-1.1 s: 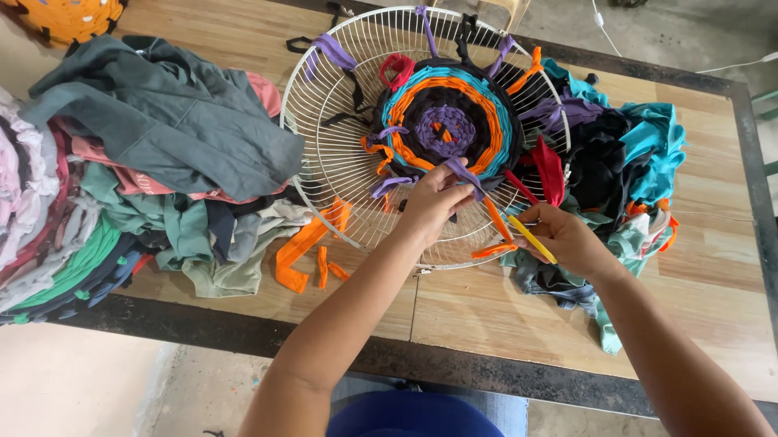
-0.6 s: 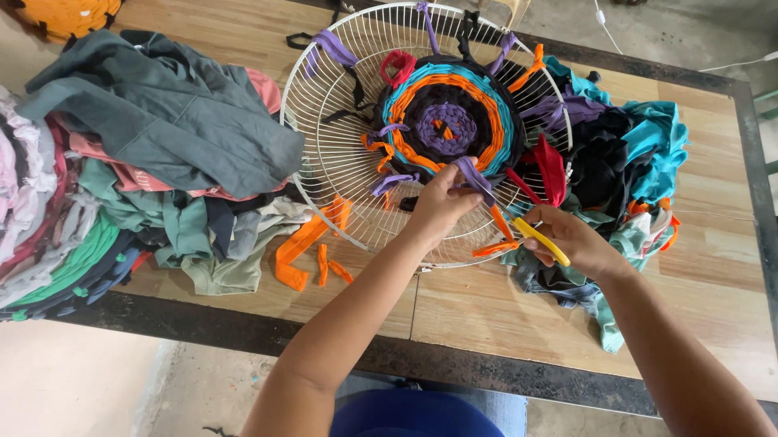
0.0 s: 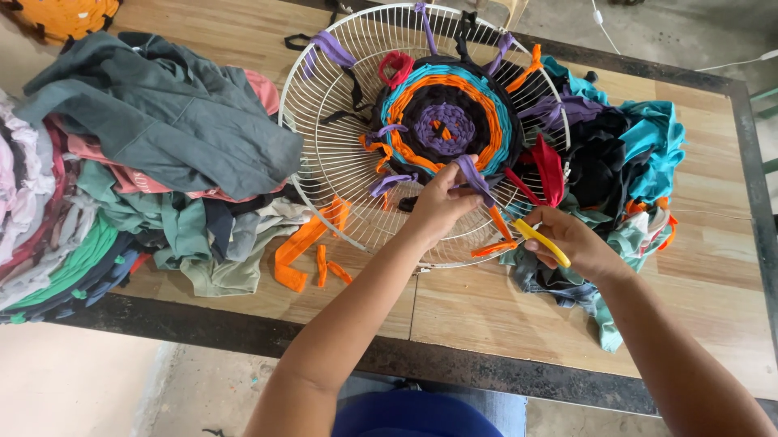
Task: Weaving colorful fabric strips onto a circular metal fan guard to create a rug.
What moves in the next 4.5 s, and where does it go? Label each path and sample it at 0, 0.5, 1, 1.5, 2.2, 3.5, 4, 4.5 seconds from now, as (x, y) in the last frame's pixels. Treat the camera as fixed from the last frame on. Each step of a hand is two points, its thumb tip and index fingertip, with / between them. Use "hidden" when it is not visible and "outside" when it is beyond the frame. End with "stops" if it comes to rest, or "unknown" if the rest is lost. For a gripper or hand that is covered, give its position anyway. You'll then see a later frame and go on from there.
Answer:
yellow-handled scissors: (528, 232) (523, 228) (514, 230) (508, 249) (506, 257) (504, 263) stops
purple fabric strip: (474, 175) (471, 175) (467, 177) (469, 190) (472, 198) (478, 203) stops
left hand: (481, 198)/(477, 157) (481, 201)/(475, 157) (479, 200)/(471, 158) (471, 200)/(472, 181) (473, 213)/(476, 176) (481, 229)/(483, 182) (474, 215)/(481, 191) (478, 221)/(484, 187)
right hand: (524, 240)/(521, 229) (518, 236)/(517, 232) (513, 239)/(512, 236) (505, 260)/(503, 249) (505, 270)/(500, 260) (502, 277)/(498, 264) stops

